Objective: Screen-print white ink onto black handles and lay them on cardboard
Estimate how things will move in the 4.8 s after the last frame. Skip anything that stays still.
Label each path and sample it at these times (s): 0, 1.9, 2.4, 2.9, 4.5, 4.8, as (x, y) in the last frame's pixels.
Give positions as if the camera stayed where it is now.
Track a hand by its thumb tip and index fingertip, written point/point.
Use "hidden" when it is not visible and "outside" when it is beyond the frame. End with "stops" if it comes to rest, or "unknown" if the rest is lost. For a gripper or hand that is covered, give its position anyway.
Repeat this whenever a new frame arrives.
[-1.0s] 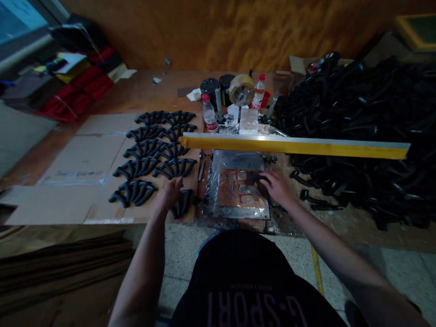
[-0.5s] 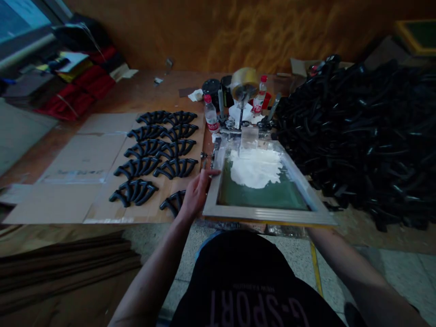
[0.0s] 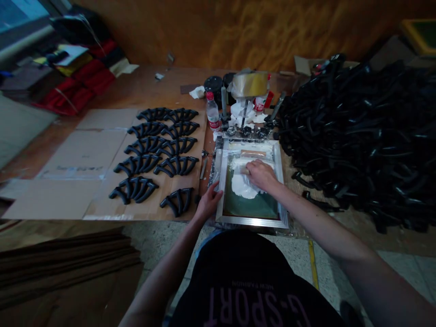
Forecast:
aluminium screen-printing frame with yellow edge: hidden (281, 142) (281, 142) (258, 183) (276, 152) (278, 135)
small clear squeegee: (245, 170) (255, 121) stops
curved black handle: hidden (155, 215) (158, 211) (161, 208) stops

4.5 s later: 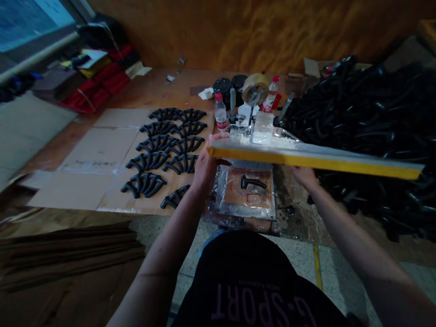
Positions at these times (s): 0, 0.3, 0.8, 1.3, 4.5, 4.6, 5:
aluminium screen-printing frame with yellow edge: (283, 153) (262, 134) stops
curved black handle: (253, 183) (252, 180) (158, 212) (160, 209) hidden hidden hidden
curved black handle: hidden hidden hidden hidden (224, 192) (223, 199) (216, 205)
white tissue: hidden hidden hidden hidden hidden (277, 177) (229, 197)
left hand: (211, 135)/(226, 137) (241, 174)/(244, 176) (165, 205)/(177, 211) (171, 208)/(176, 219) (230, 204)/(226, 203) (228, 207)/(224, 207) (227, 211)/(224, 212)
right hand: (285, 160)/(285, 163) (258, 183)/(259, 184) (226, 195)/(225, 198) (183, 201)/(188, 201) unknown

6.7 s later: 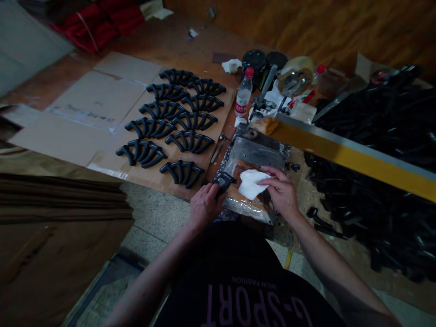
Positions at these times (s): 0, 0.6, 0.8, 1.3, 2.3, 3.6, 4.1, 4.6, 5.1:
aluminium screen-printing frame with yellow edge: (337, 147) (337, 147) (337, 147) (337, 147) (337, 147) (337, 147) (343, 161) (272, 186) (262, 184)
small clear squeegee: (302, 113) (302, 113) (302, 113) (302, 113) (302, 113) (302, 113) (302, 113) (302, 113) (266, 176)
curved black handle: (221, 183) (224, 191) (222, 190) (222, 190) (222, 187) (229, 187) hidden hidden hidden
white tissue: (253, 183) (243, 183) (232, 188) (229, 186) (292, 197) hidden hidden hidden hidden
roll of clear packing tape: (296, 77) (296, 77) (296, 77) (296, 77) (296, 77) (296, 77) (296, 77) (306, 65) (311, 70)
left hand: (225, 194)/(220, 193) (225, 201)/(220, 201) (224, 201)/(220, 201) (223, 199)/(221, 199) (224, 197)/(220, 195) (237, 189)/(239, 186) (237, 138)/(238, 134) (236, 175)/(238, 171) (233, 184)/(231, 172)
right hand: (267, 182)/(257, 185) (245, 190)/(239, 191) (232, 195)/(229, 196) (227, 186)/(230, 186) (303, 172)/(295, 171) (335, 162)/(332, 154) (263, 187)/(259, 179) (315, 176)/(313, 172) (267, 181)/(263, 180)

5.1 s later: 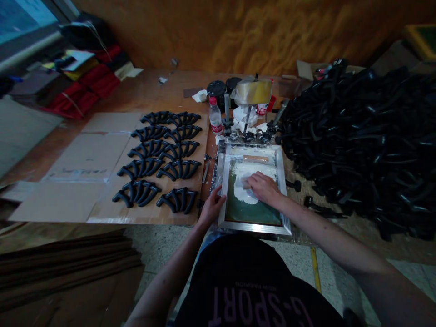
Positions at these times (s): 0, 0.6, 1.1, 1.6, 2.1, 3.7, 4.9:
aluminium screen-printing frame with yellow edge: (253, 189) (254, 188) (280, 158) (283, 145) stops
small clear squeegee: (248, 182) (250, 189) (259, 128) stops
curved black handle: hidden hidden (251, 192) (215, 200) (153, 215) hidden hidden
flattened cardboard sheet with rows of handles: (116, 167) (116, 167) (116, 167) (116, 167) (116, 167) (116, 167) (100, 169)
left hand: (225, 197)/(221, 187) (225, 197)/(221, 187) (209, 149)/(221, 144) (227, 198)/(234, 204) (164, 211)/(173, 220) (157, 236)/(159, 241) unknown
right hand: (253, 185)/(250, 186) (252, 193)/(246, 191) (285, 161)/(285, 164) (231, 197)/(234, 198) (185, 206)/(190, 206) (239, 196)/(253, 169) (179, 217)/(188, 221)

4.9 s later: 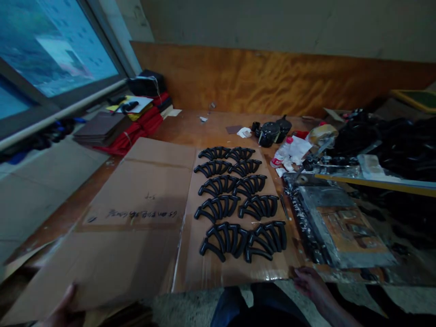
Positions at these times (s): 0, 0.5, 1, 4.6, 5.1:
flattened cardboard sheet with rows of handles: (185, 213) (160, 221) (142, 230) hidden (261, 209)
right hand: (296, 269)/(301, 272) (276, 251)/(283, 251) (249, 190)/(250, 185) (384, 246)/(371, 240) outside

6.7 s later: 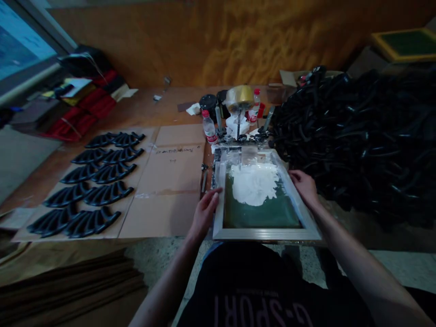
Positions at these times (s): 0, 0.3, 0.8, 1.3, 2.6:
aluminium screen-printing frame with yellow edge: (258, 193) (254, 193) (252, 192) (252, 192) (257, 160)
small clear squeegee: (248, 159) (247, 167) (242, 193) (245, 205) (242, 139)
left hand: (218, 194)/(220, 190) (224, 203)/(219, 193) stops
right hand: (285, 175)/(282, 171) (251, 172)/(250, 161) (248, 193)/(244, 192) (253, 204)/(247, 204) (277, 176)/(274, 181)

